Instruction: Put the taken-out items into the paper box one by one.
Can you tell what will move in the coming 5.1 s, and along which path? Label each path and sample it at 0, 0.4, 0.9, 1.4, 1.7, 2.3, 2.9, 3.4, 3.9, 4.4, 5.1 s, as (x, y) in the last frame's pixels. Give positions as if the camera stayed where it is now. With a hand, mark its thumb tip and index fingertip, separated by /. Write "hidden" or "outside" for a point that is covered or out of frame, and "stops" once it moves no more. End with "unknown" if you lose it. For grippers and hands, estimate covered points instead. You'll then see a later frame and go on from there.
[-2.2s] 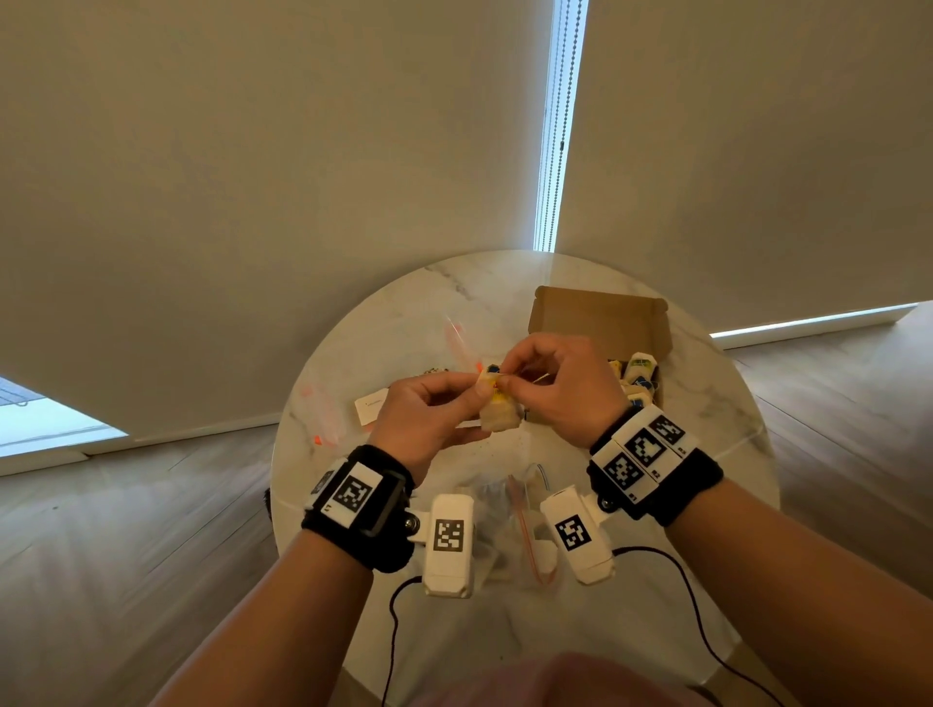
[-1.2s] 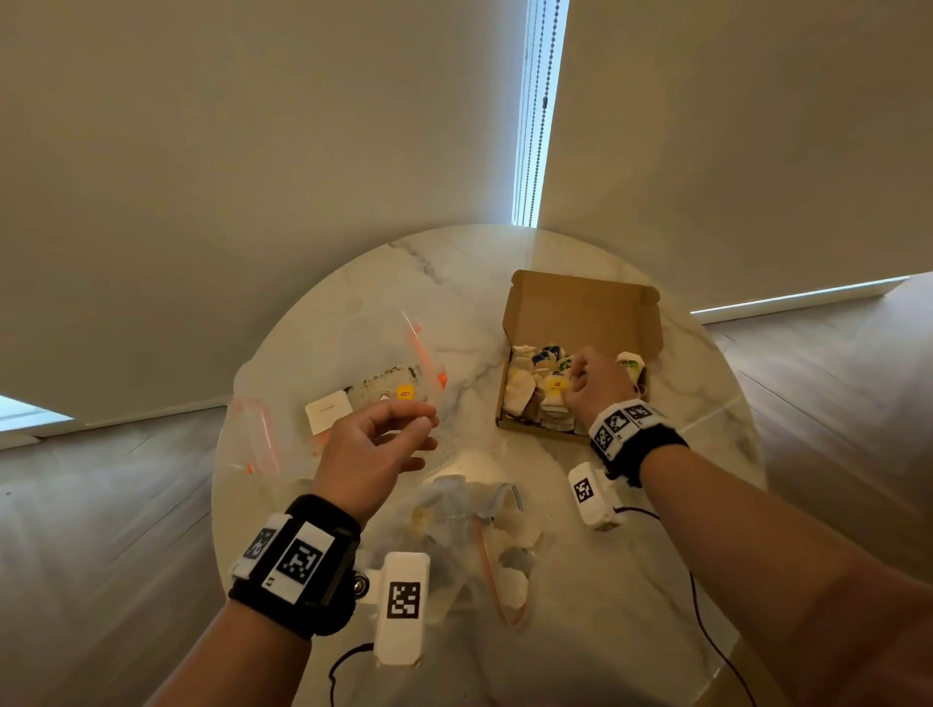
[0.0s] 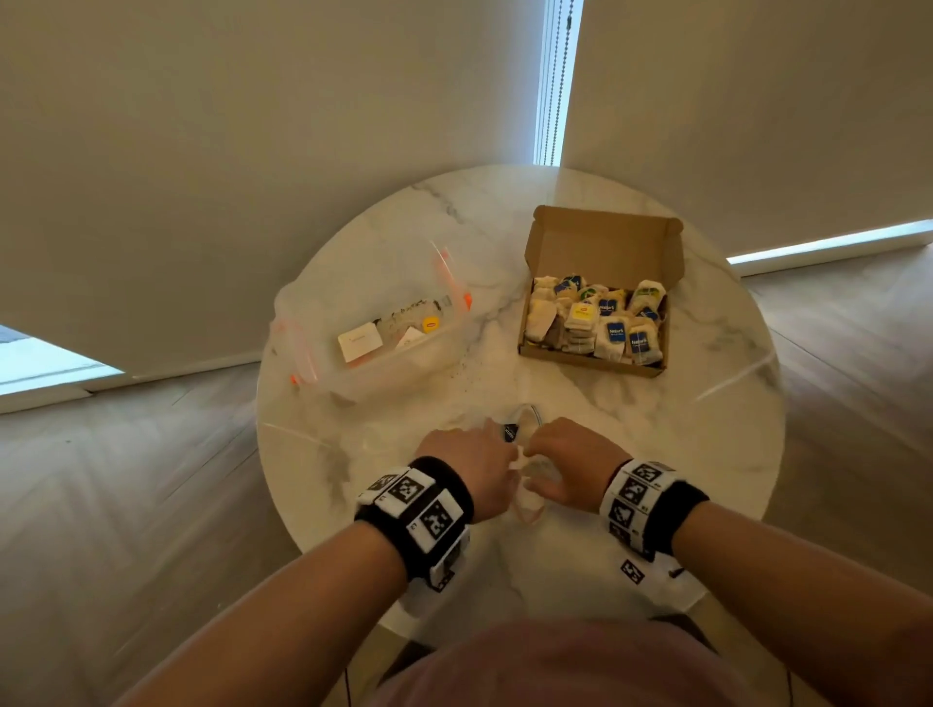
clear zip bag with tea bags: (510, 469) (483, 462) (486, 465) (494, 470) (494, 472) (483, 471) (497, 470) stops
tea bag with blue tag: hidden hidden hidden hidden hidden (553, 419) (498, 377) (480, 404) (474, 420) (466, 392) (456, 406)
left hand: (525, 466)/(520, 450) (488, 477)/(476, 482) (490, 471)/(470, 475) (500, 462)/(482, 465) (496, 462)/(481, 462) (465, 453)/(488, 440) (523, 451)/(522, 418) (501, 437)/(514, 362) (510, 412)/(512, 389) (475, 355)/(484, 348) (488, 407)/(487, 365)
right hand: (522, 483)/(522, 456) (522, 507)/(503, 424) (517, 467)/(504, 444) (521, 452)/(513, 431) (523, 463)/(517, 450) (567, 423)/(558, 403) (498, 379)/(489, 348) (480, 408)/(468, 381) (474, 432)/(450, 404) (479, 391)/(502, 388) (533, 354)/(525, 356)

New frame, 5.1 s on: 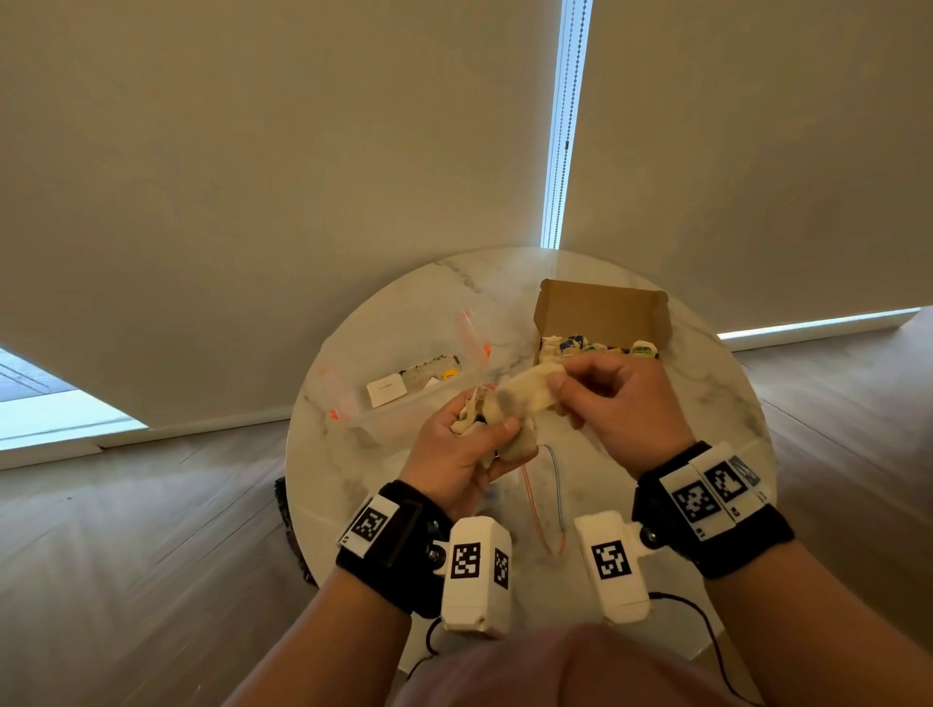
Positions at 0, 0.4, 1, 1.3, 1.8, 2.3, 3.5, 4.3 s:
plain beige tea bag: (531, 388) (550, 411) (512, 421) (525, 403) (640, 313) (616, 384) hidden hidden
tea bag with blue tag: (488, 423) (491, 424) (475, 410) (478, 411) (497, 399) (501, 392) (478, 398) (478, 385)
left hand: (516, 421)/(513, 392) (494, 421)/(499, 398) (498, 403)/(511, 393) (486, 401)/(504, 395) (493, 385)/(512, 380) (499, 378)/(513, 373) (483, 374)/(500, 372) (498, 381)/(499, 363)
right hand: (552, 378)/(546, 378) (557, 387)/(544, 389) (512, 395)/(500, 372) (534, 377)/(534, 378) (650, 300)/(645, 297) (616, 366)/(614, 362) (526, 365)/(523, 359) (534, 380)/(533, 380)

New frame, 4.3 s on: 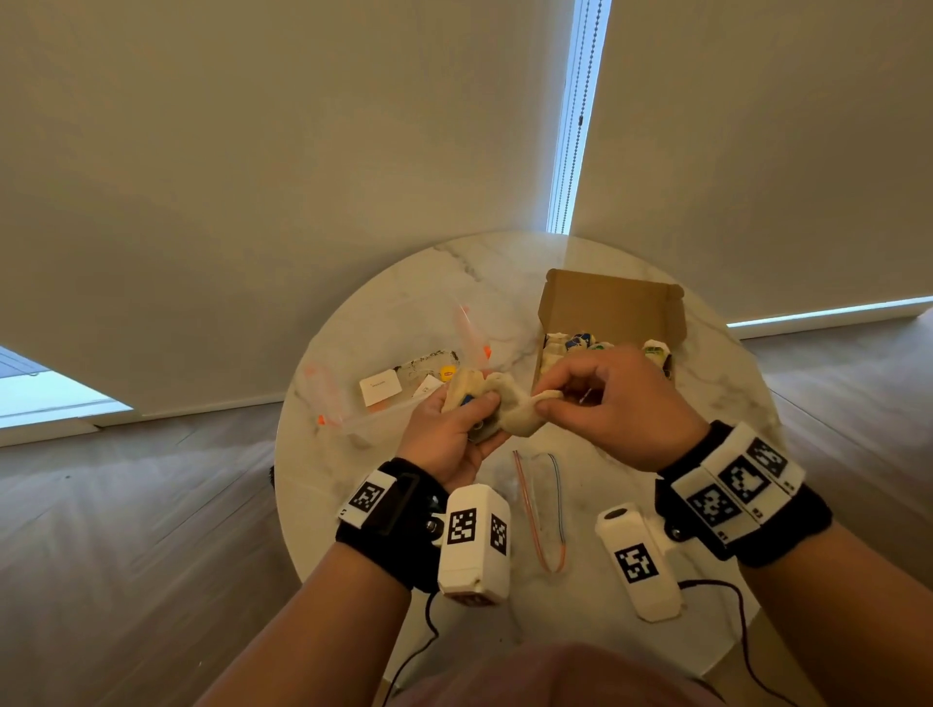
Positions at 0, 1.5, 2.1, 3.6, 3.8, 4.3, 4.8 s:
plain beige tea bag: (522, 414) (647, 368) hidden hidden hidden hidden (658, 390)
tea bag with yellow tag: hidden hidden hidden (555, 353) (577, 358) (544, 412) (521, 366)
tea bag with blue tag: (474, 401) (486, 410) (488, 403) (485, 440) (472, 437) (486, 399) (465, 365)
left hand: (496, 397)/(497, 377) (494, 391)/(512, 388) (491, 371)/(513, 378) (479, 406)/(506, 406) (480, 406)/(499, 405) (531, 395)/(530, 393) (510, 360)/(510, 357)
right hand: (536, 404)/(535, 405) (642, 358)/(639, 357) (631, 379)/(620, 381) (570, 334)/(570, 325) (590, 330)/(591, 322) (545, 388)/(547, 378) (524, 439)/(514, 444)

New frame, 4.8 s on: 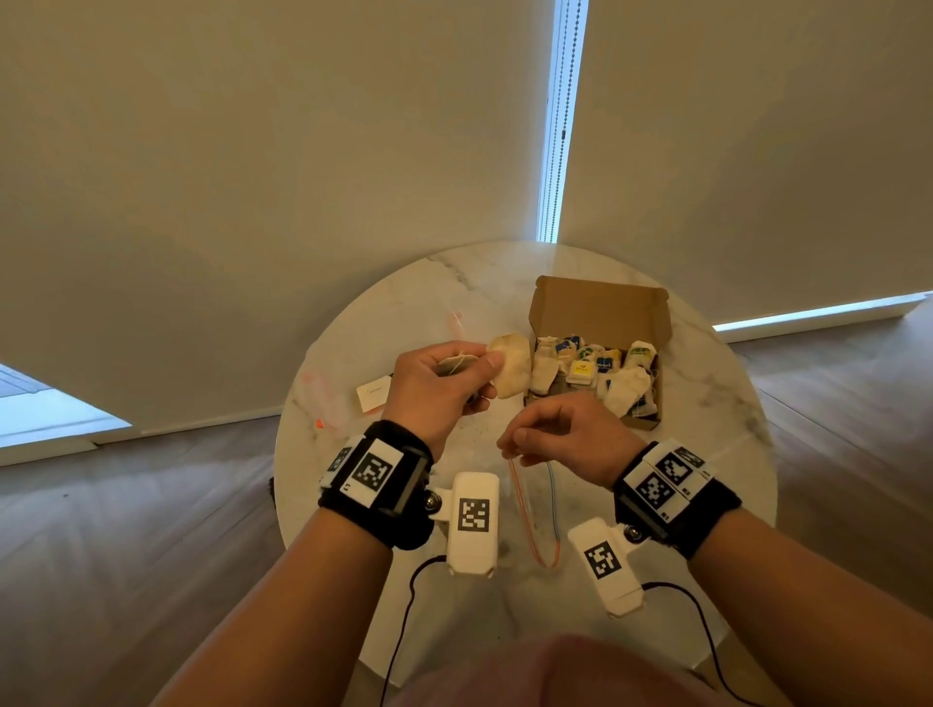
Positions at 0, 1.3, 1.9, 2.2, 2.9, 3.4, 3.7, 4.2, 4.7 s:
tea bag with yellow tag: (509, 364) (518, 390) (513, 374) (515, 384) (475, 382) hidden hidden hidden hidden
tea bag with blue tag: (455, 364) (460, 386) (462, 395) (464, 397) (474, 400) (492, 373) (502, 378) (503, 347) (505, 344)
left hand: (498, 359)/(497, 356) (499, 383)/(499, 379) (468, 343)/(491, 366) (419, 330)/(501, 374) (445, 334)/(496, 363) (458, 365)/(472, 353) (487, 366)/(492, 356) (483, 333)/(487, 325) (484, 329)/(488, 325)
right hand: (514, 435)/(504, 439) (506, 336)/(501, 329) (521, 358)/(516, 354) (514, 368)/(528, 356) (484, 363)/(479, 363) (510, 356)/(507, 358) (511, 353)/(508, 352) (502, 415)/(494, 411) (498, 445)/(487, 427)

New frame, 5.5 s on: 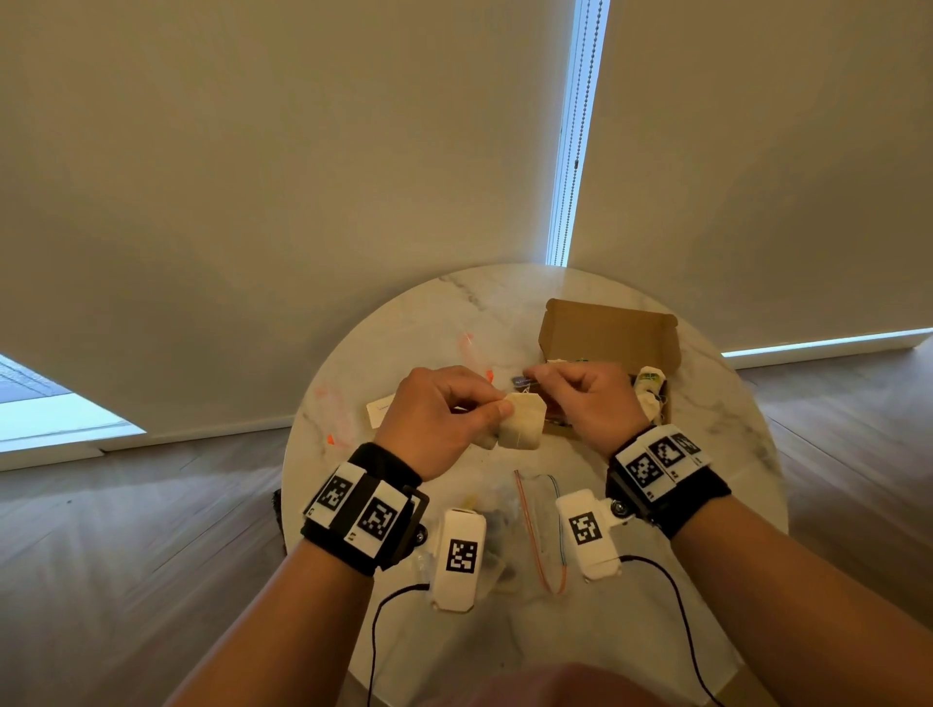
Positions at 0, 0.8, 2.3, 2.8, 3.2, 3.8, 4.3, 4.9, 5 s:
tea bag with blue tag: (520, 420) (527, 422) (511, 409) (513, 413) (629, 366) (608, 395) (618, 388) stops
left hand: (503, 407)/(508, 407) (510, 404)/(512, 405) (449, 363)/(504, 360) (510, 400)/(514, 388) (492, 404)/(496, 391) (483, 409)/(490, 398) (475, 408)/(484, 395) (484, 412)/(491, 400) (483, 414)/(493, 402)
right hand: (540, 373)/(527, 373) (542, 414)/(537, 377) (522, 391)/(519, 364) (522, 394)/(524, 391) (640, 360)/(643, 352) (611, 389)/(616, 384) (620, 386)/(628, 386) (640, 417)/(648, 403) (640, 411)/(649, 406)

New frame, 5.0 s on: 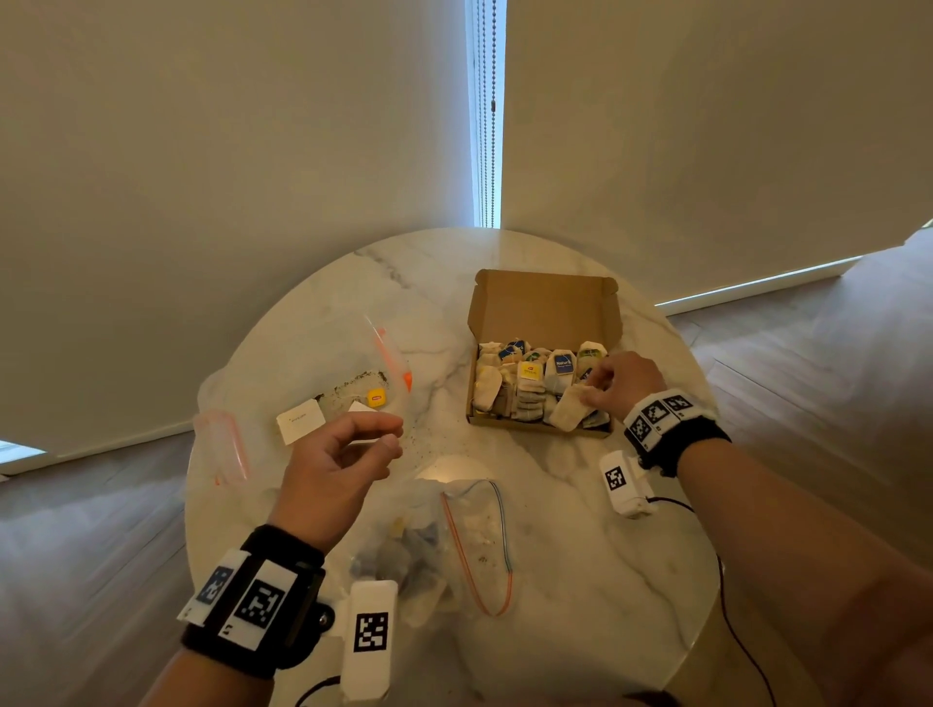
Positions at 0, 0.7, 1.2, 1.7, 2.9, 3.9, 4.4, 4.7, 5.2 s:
clear zip bag with tea bags: (423, 554) (423, 554) (423, 554) (423, 554) (400, 565) (425, 559) (422, 566) (417, 569) (415, 563)
plain beige tea bag: (573, 408) (525, 378) (508, 375) (511, 383) stops
left hand: (390, 440)/(399, 426) (383, 437)/(389, 424) (362, 438)/(369, 425) (372, 449)/(378, 437) (327, 535)/(323, 539) (350, 607)/(336, 587) (350, 593)/(348, 609) (329, 579)/(332, 592) (309, 573)/(313, 584)
right hand: (580, 395)/(589, 388) (530, 357)/(530, 352) (520, 349)/(516, 342) (547, 384)/(525, 374) (496, 508)/(498, 528) (520, 512)/(525, 536) (526, 503)/(526, 522) (524, 494)/(524, 518) (516, 486)/(516, 509)

